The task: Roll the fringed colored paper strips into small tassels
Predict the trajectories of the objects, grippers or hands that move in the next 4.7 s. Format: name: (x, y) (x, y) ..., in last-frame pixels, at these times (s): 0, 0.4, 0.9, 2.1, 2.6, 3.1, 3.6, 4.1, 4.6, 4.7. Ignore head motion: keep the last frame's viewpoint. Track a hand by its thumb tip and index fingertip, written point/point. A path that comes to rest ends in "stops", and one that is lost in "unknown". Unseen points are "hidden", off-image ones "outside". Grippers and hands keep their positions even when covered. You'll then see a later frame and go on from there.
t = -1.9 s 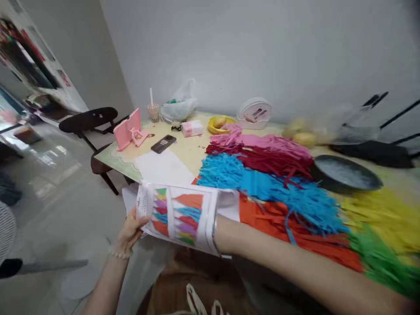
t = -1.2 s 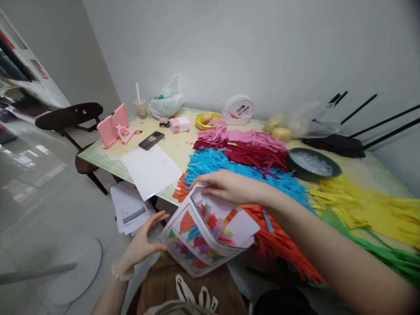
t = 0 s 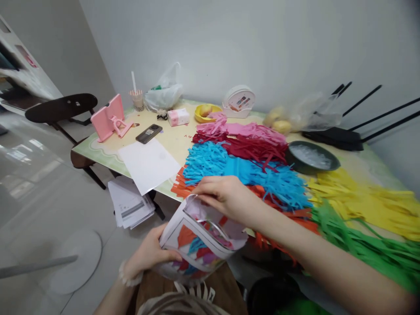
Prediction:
clear packet with printed tassel garland card: (197, 243) (196, 243) (201, 242) (187, 218) (202, 200) (209, 232) (204, 247) (202, 250) stops
left hand: (184, 259)/(182, 231) (185, 261)/(184, 230) (192, 255)/(189, 224) (186, 221)/(179, 212) (196, 211)/(187, 197) (191, 212)/(180, 187) (185, 202)/(187, 201) (187, 201)/(187, 196) (188, 209)/(191, 209) (189, 208)/(193, 207)
right hand: (195, 194)/(189, 199) (206, 242)/(197, 247) (198, 226)/(192, 232) (222, 198)/(222, 180) (205, 215)/(206, 209) (238, 207)/(252, 201) (237, 215)/(235, 218) (231, 213)/(228, 210) (226, 219)/(217, 216) (223, 218)/(214, 213)

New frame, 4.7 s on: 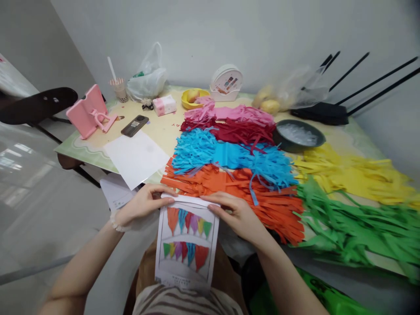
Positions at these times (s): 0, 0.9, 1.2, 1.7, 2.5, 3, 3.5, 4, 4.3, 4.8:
clear packet with printed tassel garland card: (187, 241) (187, 244) (186, 245) (167, 240) (127, 217) stops
left hand: (175, 199)/(179, 197) (173, 200)/(183, 200) (170, 206)/(181, 205) (164, 206)/(170, 202) (140, 195)/(144, 200) stops
right hand: (208, 205)/(200, 201) (212, 207)/(200, 204) (211, 216)/(200, 208) (180, 207)/(174, 204) (148, 178)/(141, 177) stops

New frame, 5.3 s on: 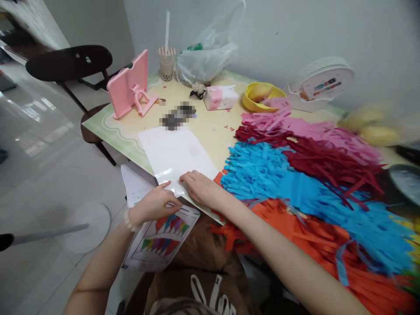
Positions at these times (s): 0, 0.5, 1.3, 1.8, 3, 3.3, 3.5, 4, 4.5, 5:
clear packet with printed tassel garland card: (161, 238) (193, 273) outside outside outside hidden hidden hidden hidden hidden
small piece of clear tape: (180, 183) (262, 223) (311, 297) (308, 295) hidden hidden hidden hidden hidden hidden
orange fringed paper strip: hidden hidden hidden hidden hidden hidden (320, 240) (320, 240) (307, 232) (320, 241)
left hand: (179, 208)/(182, 211) (192, 232)/(198, 226) (293, 299)/(290, 290) (274, 289)/(292, 292) (294, 307)/(306, 300) (290, 259)/(292, 251) (295, 256)/(298, 244) (297, 241)/(292, 234) (291, 224)/(294, 226) unknown
right hand: (190, 187)/(181, 186) (271, 239)/(285, 212) (312, 302)/(326, 290) (320, 302)/(315, 305) outside unknown

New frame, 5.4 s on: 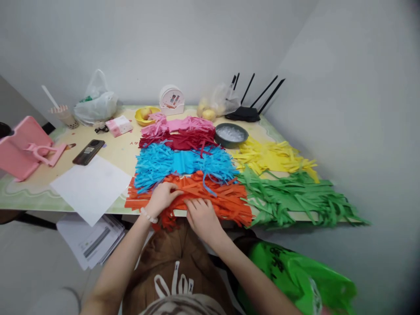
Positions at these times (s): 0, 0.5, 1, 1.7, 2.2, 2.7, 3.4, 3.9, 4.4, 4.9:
orange fringed paper strip: (186, 191) (168, 181) (35, 146) (176, 195) (173, 192) (173, 190) (167, 188) (168, 186) (171, 189) (172, 187)
left hand: (181, 190)/(178, 198) (140, 173)/(143, 173) (86, 148)/(88, 155) (155, 193)/(155, 197) (141, 186)/(153, 184) (158, 190)/(157, 185) (151, 185)/(143, 192) (151, 183)/(148, 185) (147, 193)/(155, 198) (154, 188)/(151, 192)
right hand: (189, 209)/(184, 200) (189, 207)/(183, 199) (192, 207)/(186, 201) (198, 187)/(179, 183) (198, 180)/(188, 183) (201, 180)/(195, 192) (178, 184)/(190, 185) (184, 184)/(191, 186) (198, 184)/(190, 190) (190, 185)/(193, 187)

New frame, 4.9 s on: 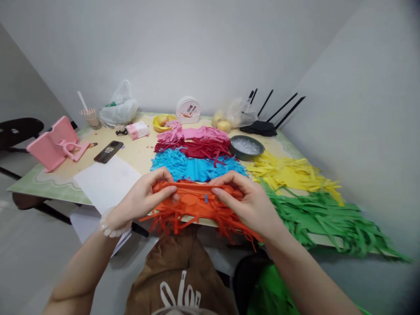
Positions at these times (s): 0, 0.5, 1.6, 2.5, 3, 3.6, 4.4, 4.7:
orange fringed paper strip: (194, 188) (194, 189) (191, 195) (197, 202) (207, 180) (177, 184) (190, 198) (183, 209)
small clear plastic clip: hidden hidden hidden hidden hidden hidden (196, 180) (189, 191)
left hand: (178, 188)/(173, 191) (176, 187)/(177, 191) (174, 193)/(177, 198) (191, 203)/(201, 201) (208, 179)/(216, 171) (167, 166)/(166, 168) (193, 181)/(194, 182) (186, 192)/(188, 195)
right hand: (212, 188)/(215, 191) (216, 190)/(208, 191) (210, 198)/(202, 199) (203, 202)/(197, 211) (212, 175)/(212, 176) (240, 140)/(243, 138) (197, 179)/(198, 182) (189, 191)/(190, 191)

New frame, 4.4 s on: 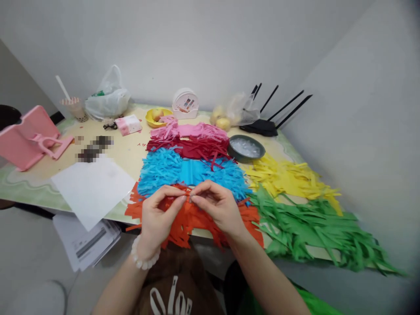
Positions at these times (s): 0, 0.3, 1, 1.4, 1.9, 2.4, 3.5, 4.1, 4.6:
orange fringed paper strip: (182, 214) (173, 229) (171, 237) (163, 227) (71, 151) (101, 142) stops
small clear plastic clip: (189, 197) (179, 210) (176, 216) (168, 212) hidden hidden hidden hidden hidden
blue fringed paper strip: hidden hidden hidden hidden (191, 172) (191, 172) (199, 171) (199, 172) (192, 161)
left hand: (185, 196)/(186, 197) (176, 211)/(178, 214) (171, 219)/(169, 219) (168, 212)/(167, 215) (77, 137)/(77, 136) (130, 139)/(134, 132) (194, 183)/(191, 179) (195, 178)/(191, 175) (181, 156)/(182, 156)
right hand: (190, 197)/(191, 197) (179, 210)/(181, 209) (178, 215)/(179, 217) (172, 201)/(170, 208) (207, 177)/(204, 178) (201, 184)/(197, 185) (206, 178)/(205, 179) (205, 178)/(204, 176) (189, 177)/(187, 164)

